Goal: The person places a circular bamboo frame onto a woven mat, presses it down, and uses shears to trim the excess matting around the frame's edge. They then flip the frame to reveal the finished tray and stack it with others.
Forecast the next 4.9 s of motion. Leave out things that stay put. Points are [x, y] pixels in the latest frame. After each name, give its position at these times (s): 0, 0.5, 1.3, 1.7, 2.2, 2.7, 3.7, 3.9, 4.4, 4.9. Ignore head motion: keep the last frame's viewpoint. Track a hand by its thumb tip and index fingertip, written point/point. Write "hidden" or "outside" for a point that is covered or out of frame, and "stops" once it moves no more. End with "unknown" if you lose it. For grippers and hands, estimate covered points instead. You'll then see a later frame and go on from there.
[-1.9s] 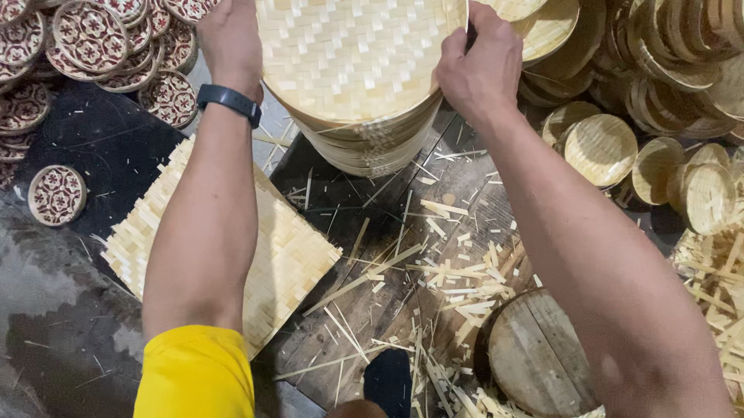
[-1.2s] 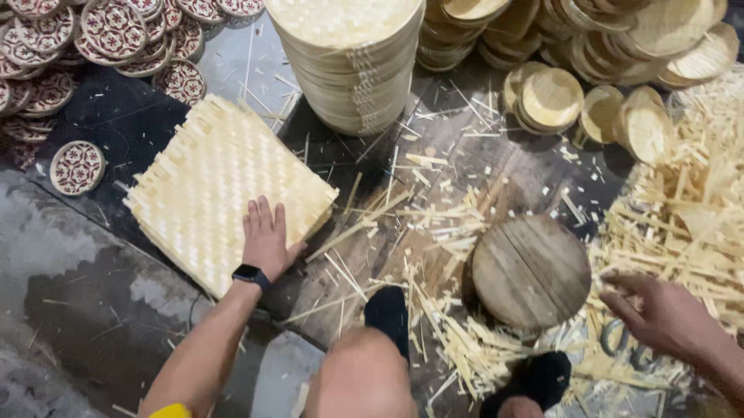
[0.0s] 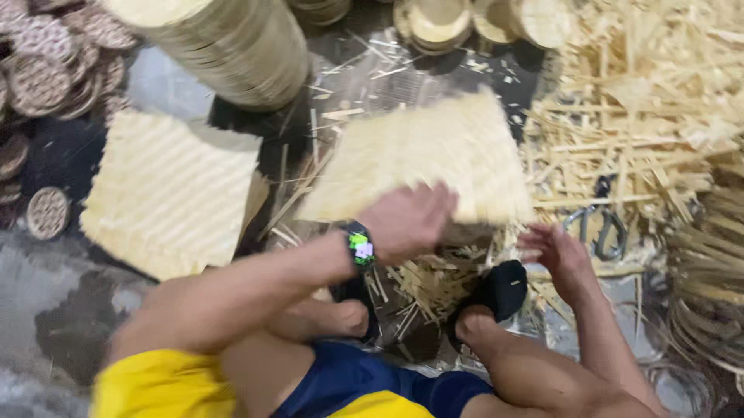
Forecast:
woven bamboo mat: [418, 160] [472, 198] [469, 188] [469, 196] [467, 189] stops
thin bamboo hoop: hidden hidden hidden hidden outside [607, 262] [474, 147] [466, 142] [460, 155] [468, 145]
left hand: [433, 219]/[453, 189] [419, 191]/[401, 186] [449, 229]/[488, 208] [449, 252]/[481, 219] [449, 249]/[478, 214] [587, 213]/[585, 199] [448, 94]/[451, 121] [427, 95]/[430, 123] [443, 93]/[438, 126] [428, 78]/[434, 111]
right hand: [558, 225]/[530, 225] [529, 226]/[534, 224] [524, 222]/[535, 226] outside outside [626, 212]/[640, 205] outside outside outside outside

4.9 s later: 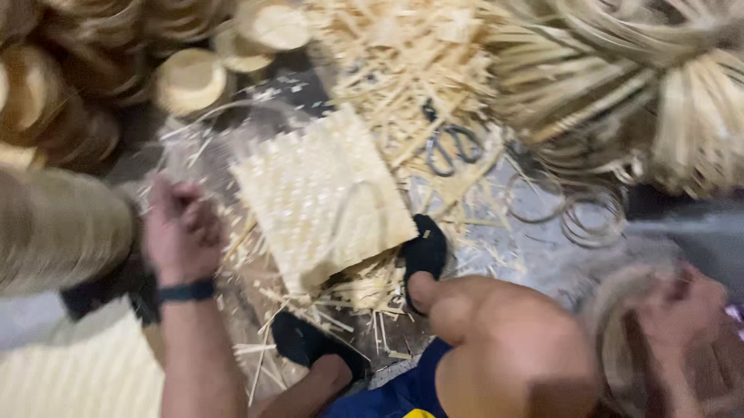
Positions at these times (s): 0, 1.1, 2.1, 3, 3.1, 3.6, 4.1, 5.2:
thin bamboo hoop: [250, 192] [322, 215] [315, 173] [327, 198] [328, 199] [333, 198] [334, 201] [325, 211]
large wooden disc with bar handle: [668, 343] hidden hidden hidden hidden hidden [654, 278] [654, 278]
left hand: [148, 180]/[187, 197] [228, 170]/[230, 200] [218, 195]/[236, 203] [270, 226]/[262, 220] [272, 229]/[264, 225] [276, 229]/[269, 225] [282, 227]/[276, 227] [284, 150]/[286, 152]
right hand: [661, 274]/[676, 269] [314, 136]/[346, 163] [367, 117]/[351, 137] [366, 168]/[369, 159] [367, 170]/[369, 160] [374, 171]/[377, 164] [375, 171]/[378, 167] [326, 261]/[306, 230]

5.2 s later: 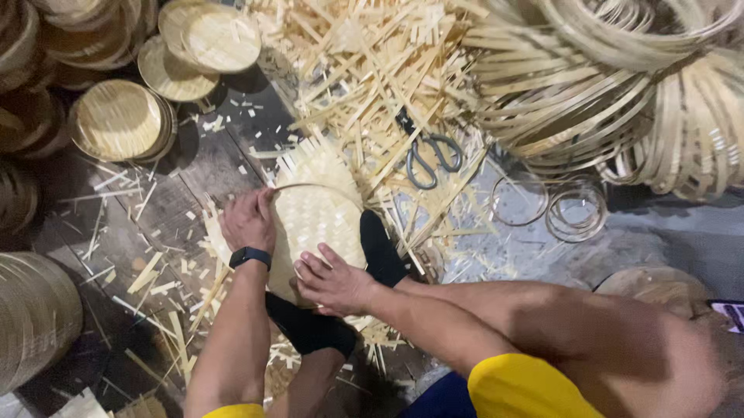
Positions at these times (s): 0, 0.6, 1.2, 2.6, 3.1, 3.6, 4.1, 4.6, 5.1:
woven bamboo mat: [314, 232] [317, 246] [315, 247] [325, 240] [300, 234] [289, 230] [318, 236] [313, 226] [326, 230]
thin bamboo hoop: [316, 246] [318, 246] [316, 246] [326, 239] [301, 236] [290, 233] hidden hidden hidden
dark metal shears: [424, 149] [424, 149] [424, 149] [424, 149] [424, 149] [424, 149] [424, 149] [429, 164] [463, 231]
left hand: [267, 191]/[268, 191] [277, 189]/[279, 187] [275, 182]/[274, 201] [242, 219]/[258, 234] [212, 271]/[221, 280] [200, 277]/[215, 269] [257, 249]/[233, 255] [348, 245]/[297, 205] [357, 260]/[324, 211]
right hand: [323, 309]/[300, 280] [291, 186]/[288, 168] [302, 175]/[321, 184] [256, 174]/[279, 171] [404, 226]/[418, 217] [365, 201]/[368, 205] [406, 188]/[410, 181] [439, 190]/[448, 166] [463, 242]/[481, 251]

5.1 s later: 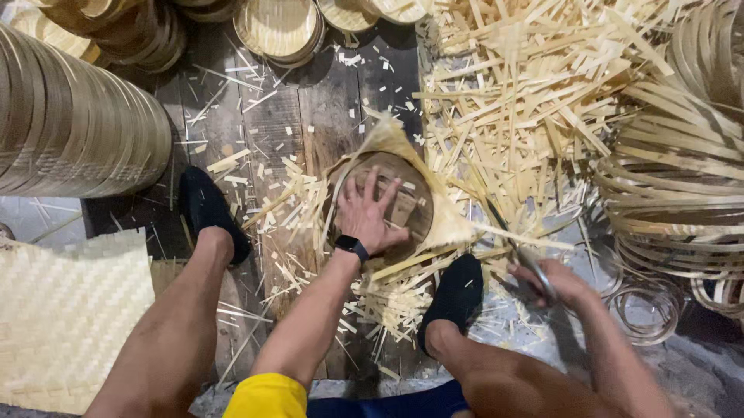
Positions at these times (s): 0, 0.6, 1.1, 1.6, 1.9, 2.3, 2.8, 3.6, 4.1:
woven bamboo mat: [389, 197] [387, 203] [348, 134] [153, 217] [75, 276] [106, 278] [357, 221] [374, 222] [369, 229]
round wooden mold with block handle: [384, 203] [378, 206] [333, 139] [140, 225] [64, 291] [97, 289] [350, 227] [371, 224] [368, 227]
dark metal shears: [521, 258] [513, 235] [526, 274] hidden hidden hidden [499, 316] [437, 209] [439, 205]
left hand: [406, 237]/[397, 179] [405, 230]/[373, 175] [352, 155]/[282, 109] [177, 234]/[43, 214] [107, 303]/outside [140, 292]/outside [375, 252]/[344, 193] [408, 229]/[357, 189] [404, 249]/[366, 194]
right hand: [512, 269]/[524, 285] [506, 241]/[514, 244] [513, 290]/[524, 300] [514, 338]/[524, 348] [506, 361]/[516, 368] [510, 372]/[520, 375] [484, 316]/[494, 308] [444, 220]/[467, 204] [457, 217]/[473, 210]

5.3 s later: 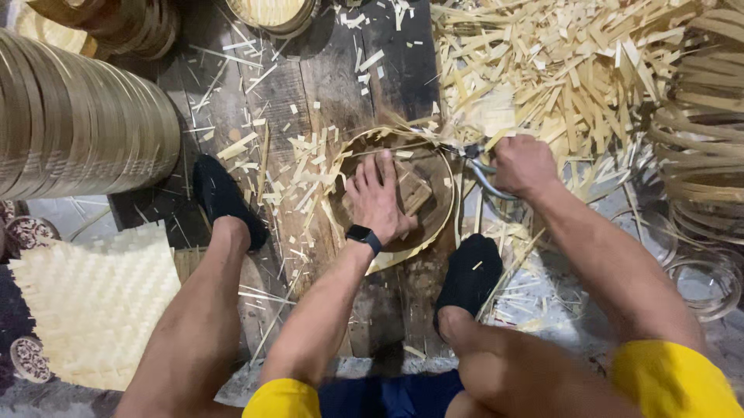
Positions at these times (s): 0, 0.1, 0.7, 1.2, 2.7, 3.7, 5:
dark metal shears: [474, 160] [468, 156] [475, 160] [476, 162] [471, 169] [476, 172] [458, 111]
left hand: [415, 220]/[382, 151] [413, 229]/[393, 151] [416, 238]/[408, 164] [414, 233]/[375, 159] [418, 245]/[408, 164] [423, 233]/[386, 162] [380, 257]/[418, 190]
right hand: [485, 162]/[503, 153] [473, 167]/[508, 172] [480, 178]/[496, 172] [493, 171]/[504, 152] [496, 161]/[501, 153] [488, 161]/[496, 148] [483, 103]/[475, 99]

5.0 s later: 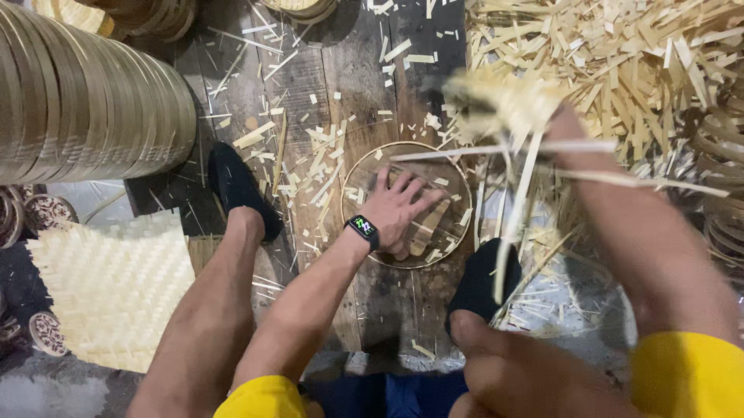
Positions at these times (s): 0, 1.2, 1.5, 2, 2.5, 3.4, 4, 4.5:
woven bamboo mat: [407, 206] [431, 217] [423, 211] [431, 201] [432, 193] [464, 146] [469, 142] [320, 155]
thin bamboo hoop: [407, 206] [431, 217] [423, 211] [431, 201] [432, 193] [467, 152] [468, 153] [320, 155]
round wooden mold with block handle: [407, 207] [431, 219] [423, 211] [431, 200] [432, 193] [468, 174] [465, 174] [467, 187]
dark metal shears: [488, 107] [601, 128] stops
left hand: [397, 257]/[441, 190] [418, 147]/[410, 141] [366, 196]/[363, 193] [353, 194]/[366, 191] [389, 227]/[393, 224] [400, 182]/[405, 151] [418, 158]/[416, 131] [227, 119]/[250, 125]
right hand: [515, 99]/[507, 94] [477, 192]/[484, 191] [485, 214]/[486, 214] [495, 218]/[488, 219] [475, 218]/[474, 228] [464, 179]/[481, 146] [457, 197]/[465, 156] [510, 198]/[484, 180]

